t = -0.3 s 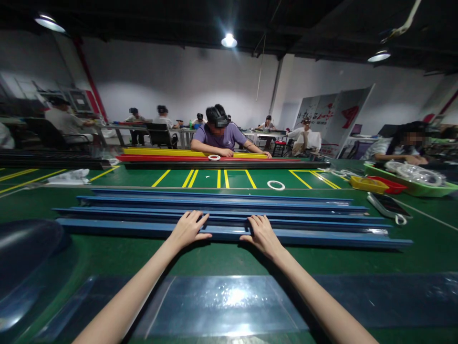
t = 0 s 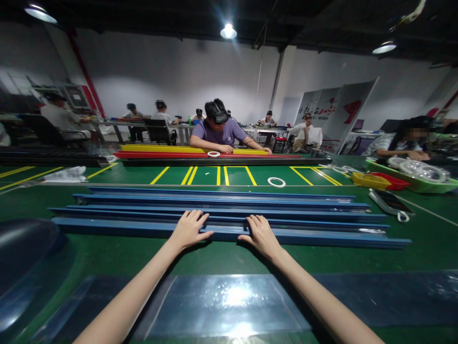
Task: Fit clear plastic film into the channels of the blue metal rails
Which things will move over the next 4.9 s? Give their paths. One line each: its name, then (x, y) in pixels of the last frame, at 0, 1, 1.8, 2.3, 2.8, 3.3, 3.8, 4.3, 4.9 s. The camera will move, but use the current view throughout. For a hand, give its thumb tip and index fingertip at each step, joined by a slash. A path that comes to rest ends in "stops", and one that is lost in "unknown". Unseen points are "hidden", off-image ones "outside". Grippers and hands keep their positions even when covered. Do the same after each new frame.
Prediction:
blue metal channel rail: (228, 226) (211, 228) (192, 229) (181, 227) (175, 226) (174, 228) (169, 230) (172, 231) (172, 228)
left hand: (213, 231)/(209, 216) (220, 223)/(220, 218) (241, 225)/(241, 220) (222, 223)/(224, 220) (214, 222)/(216, 218) (234, 225)/(233, 218) (234, 226)/(233, 218) (244, 230)/(238, 236) (242, 302)/(236, 277)
right hand: (239, 238)/(244, 220) (291, 224)/(289, 224) (252, 222)/(253, 227) (263, 222)/(262, 220) (265, 224)/(264, 223) stops

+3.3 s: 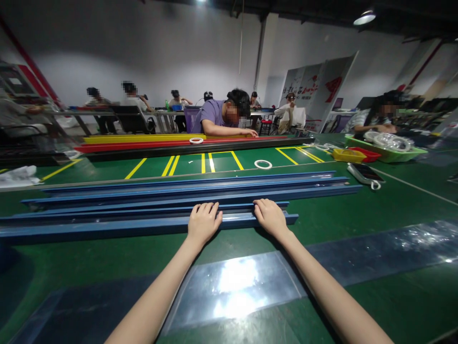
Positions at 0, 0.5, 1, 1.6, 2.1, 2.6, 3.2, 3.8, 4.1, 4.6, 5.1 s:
clear plastic film strip: (230, 289) (230, 289) (230, 289) (230, 289) (230, 289) (230, 289) (230, 289) (227, 282) (229, 268) (226, 224) (205, 213)
left hand: (221, 211)/(220, 204) (221, 213)/(220, 205) (231, 215)/(226, 222) (233, 285)/(226, 261) (235, 276)/(225, 258) (234, 271)/(225, 260) (231, 264)/(224, 257) (234, 254)/(223, 256) (225, 247)/(216, 248) (194, 215)/(183, 221) (173, 200)/(157, 206)
right hand: (256, 206)/(253, 205) (257, 206)/(254, 204) (256, 206)/(253, 204) (256, 206)/(254, 205) (256, 206)/(254, 205) (255, 207)/(254, 205) (248, 217)/(247, 219) (257, 259)/(254, 248) (270, 234)/(265, 237) (291, 195)/(287, 197) (268, 198)/(268, 200)

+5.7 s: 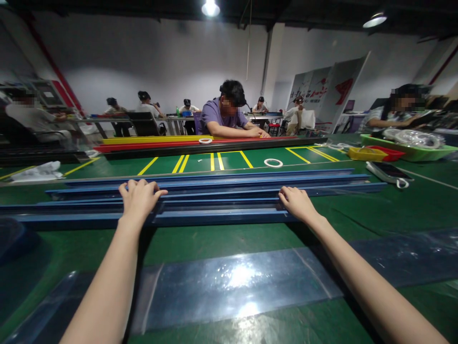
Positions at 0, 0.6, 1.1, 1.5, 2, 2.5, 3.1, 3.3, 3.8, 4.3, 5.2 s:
clear plastic film strip: (204, 208) (186, 209) (182, 210) (181, 210) (180, 210) (176, 212) (176, 213) (176, 212) (175, 211) (173, 212) (170, 213)
left hand: (166, 190)/(156, 193) (237, 208)/(235, 196) (223, 207)/(221, 196) (199, 205)/(198, 195) (213, 204)/(211, 193) (232, 213)/(227, 196) (228, 214)/(223, 199) (215, 214)/(211, 198) (221, 209)/(217, 194) (216, 217)/(214, 199) (216, 220)/(219, 200)
right hand: (281, 193)/(282, 197) (268, 195)/(266, 198) (268, 193)/(266, 195) (264, 223)/(259, 196) (267, 219)/(257, 193) (247, 222)/(241, 196) (257, 228)/(251, 199) (258, 221)/(255, 198) (251, 216)/(247, 201) (262, 215)/(258, 196) (260, 217)/(257, 199)

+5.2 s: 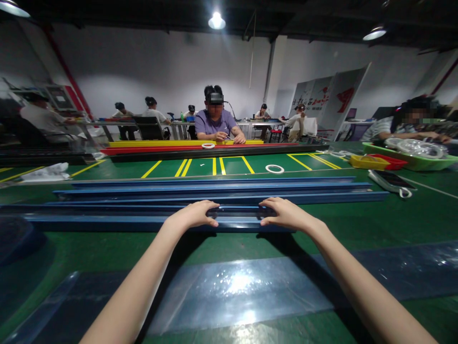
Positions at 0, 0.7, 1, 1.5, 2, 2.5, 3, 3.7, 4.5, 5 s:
clear plastic film strip: (172, 216) (170, 215) (168, 215) (167, 216) (164, 215) (163, 216) (162, 216) (160, 215) (161, 215) (163, 215)
left hand: (217, 224)/(220, 205) (236, 227)/(238, 207) (216, 227)/(223, 206) (233, 220)/(232, 205) (218, 222)/(220, 206) (235, 223)/(238, 208) (226, 221)/(229, 206) (230, 221)/(233, 208) (257, 230)/(259, 216) (256, 230)/(258, 218)
right hand: (260, 223)/(258, 205) (251, 223)/(249, 206) (266, 225)/(262, 207) (251, 221)/(247, 206) (264, 224)/(260, 208) (250, 223)/(248, 206) (249, 223)/(246, 207) (278, 191)/(271, 189) (292, 200)/(290, 211) (289, 206)/(295, 220)

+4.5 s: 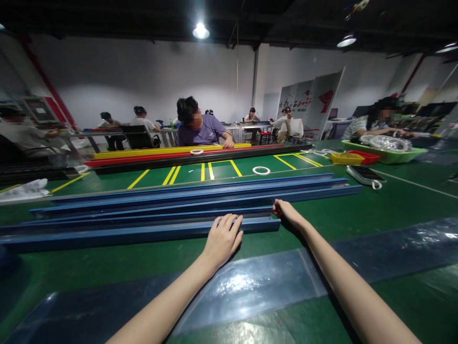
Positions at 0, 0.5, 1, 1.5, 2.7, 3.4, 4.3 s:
left hand: (241, 232)/(243, 218) (240, 232)/(242, 220) (234, 230)/(241, 221) (232, 228)/(241, 221) (235, 227)/(232, 223) stops
right hand: (275, 200)/(274, 211) (271, 207)/(278, 219) (270, 211)/(277, 221) (270, 212)/(277, 221) (271, 216)/(275, 220) stops

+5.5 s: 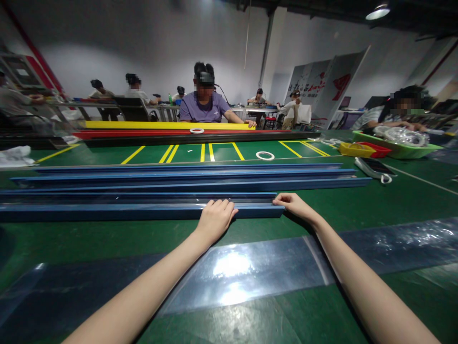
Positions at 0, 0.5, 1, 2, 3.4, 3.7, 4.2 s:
left hand: (236, 211)/(231, 211) (237, 210)/(231, 210) (237, 211)/(231, 208) (237, 211)/(231, 208) (238, 212)/(229, 211) (238, 212)/(226, 209) (232, 213)/(220, 209)

